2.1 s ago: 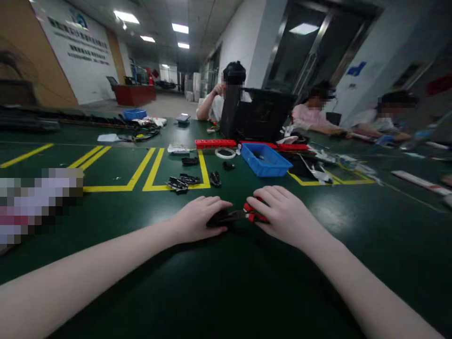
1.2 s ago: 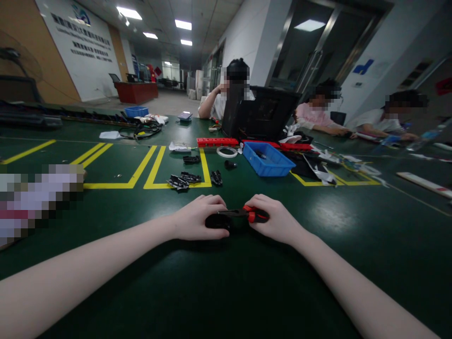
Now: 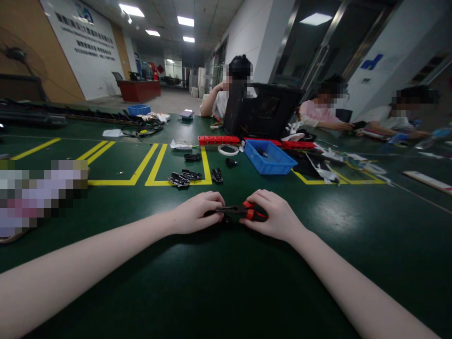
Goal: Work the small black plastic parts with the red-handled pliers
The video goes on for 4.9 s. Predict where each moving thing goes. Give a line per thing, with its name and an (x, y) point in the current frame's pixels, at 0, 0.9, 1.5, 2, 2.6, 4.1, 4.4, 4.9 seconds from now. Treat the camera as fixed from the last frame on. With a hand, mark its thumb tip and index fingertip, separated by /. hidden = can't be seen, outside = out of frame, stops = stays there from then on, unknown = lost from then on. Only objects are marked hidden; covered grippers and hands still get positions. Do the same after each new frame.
left hand: (223, 214)/(222, 222) (220, 234)/(227, 210) (218, 227)/(233, 208) (220, 227)/(233, 208) (221, 224)/(225, 215) stops
right hand: (242, 219)/(247, 207) (249, 209)/(247, 209) (248, 207)/(246, 210) (248, 207)/(245, 210) (247, 207)/(245, 210) (229, 220)/(223, 218) (227, 219)/(226, 222) (230, 217)/(229, 220)

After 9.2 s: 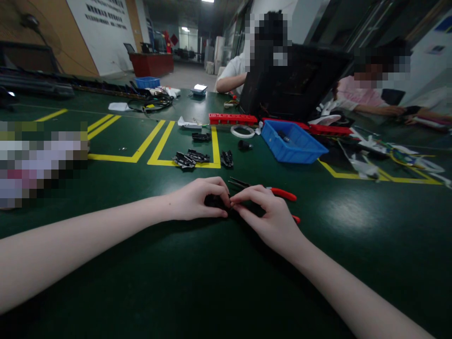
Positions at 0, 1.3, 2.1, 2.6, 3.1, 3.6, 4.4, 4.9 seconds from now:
red-handled pliers: (267, 193) (267, 193) (267, 193) (267, 193) (260, 193) (263, 190) (263, 200) (264, 202)
left hand: (227, 215)/(229, 210) (227, 213)/(228, 208) (227, 211)/(225, 208) (229, 211)/(229, 207) (228, 207)/(229, 203) (227, 203)/(225, 200) stops
right hand: (239, 204)/(231, 203) (238, 203)/(230, 202) (231, 207)/(223, 208) (233, 203)/(228, 206) (252, 198)/(253, 181) (253, 198)/(258, 185) (256, 206)/(261, 195) (258, 208)/(263, 198)

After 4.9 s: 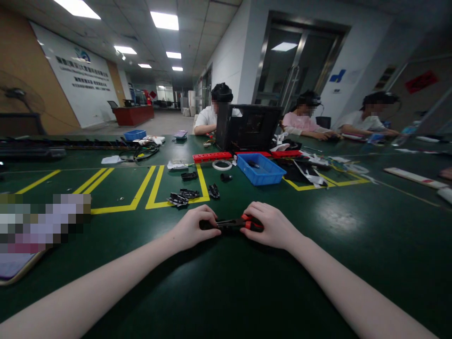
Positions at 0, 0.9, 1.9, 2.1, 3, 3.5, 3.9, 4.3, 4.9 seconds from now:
left hand: (219, 231)/(216, 230) (219, 230)/(216, 226) (223, 240)/(217, 226) (223, 241)/(221, 226) (224, 238)/(223, 225) stops

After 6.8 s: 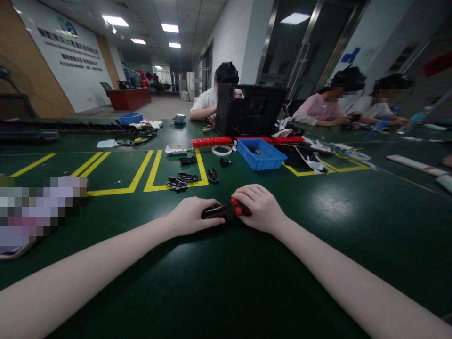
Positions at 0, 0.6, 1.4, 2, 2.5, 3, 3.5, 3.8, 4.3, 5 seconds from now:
red-handled pliers: (237, 207) (243, 200) (252, 199) (252, 203) (252, 202) (251, 201) (248, 205) (248, 207) (250, 203) (248, 207)
small black plastic part: (215, 214) (216, 215) (216, 210) (223, 212) (220, 217) (223, 225) (222, 220) (220, 218) (218, 216) (213, 218)
left hand: (224, 220)/(224, 210) (222, 224)/(227, 202) (217, 215)/(220, 206) (222, 214)/(226, 214) (222, 223)/(226, 222) (221, 231)/(225, 229) (222, 222)/(226, 224) (220, 211)/(225, 217) (219, 206)/(223, 211) (217, 227)/(219, 209)
right hand: (241, 208)/(231, 199) (247, 201)/(238, 193) (251, 201)/(247, 190) (249, 208)/(246, 196) (250, 208)/(247, 195) (246, 209)/(245, 198) (246, 210)/(242, 199) (247, 211)/(242, 202) (245, 207)/(243, 197) (247, 211)/(245, 206)

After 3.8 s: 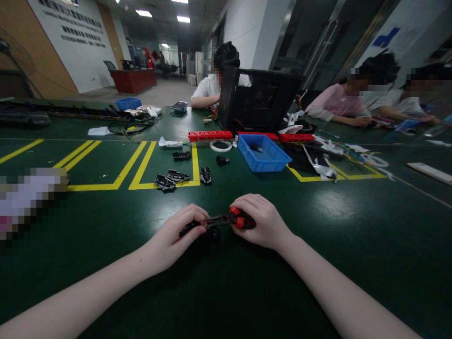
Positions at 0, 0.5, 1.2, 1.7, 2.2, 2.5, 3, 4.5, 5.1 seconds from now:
left hand: (202, 223)/(207, 230) (201, 217)/(206, 223) (198, 239)/(204, 218) (199, 236)/(201, 233) (200, 234)/(200, 226) (200, 234)/(201, 227) (199, 233)/(204, 229) (199, 233)/(202, 231) (198, 234)/(199, 233)
right hand: (235, 221)/(231, 211) (234, 217)/(232, 207) (235, 221)/(233, 216) (226, 230)/(234, 220) (224, 227)/(233, 219) (223, 227)/(233, 219) (224, 228)/(233, 220) (225, 224)/(233, 215) (231, 227)/(236, 217)

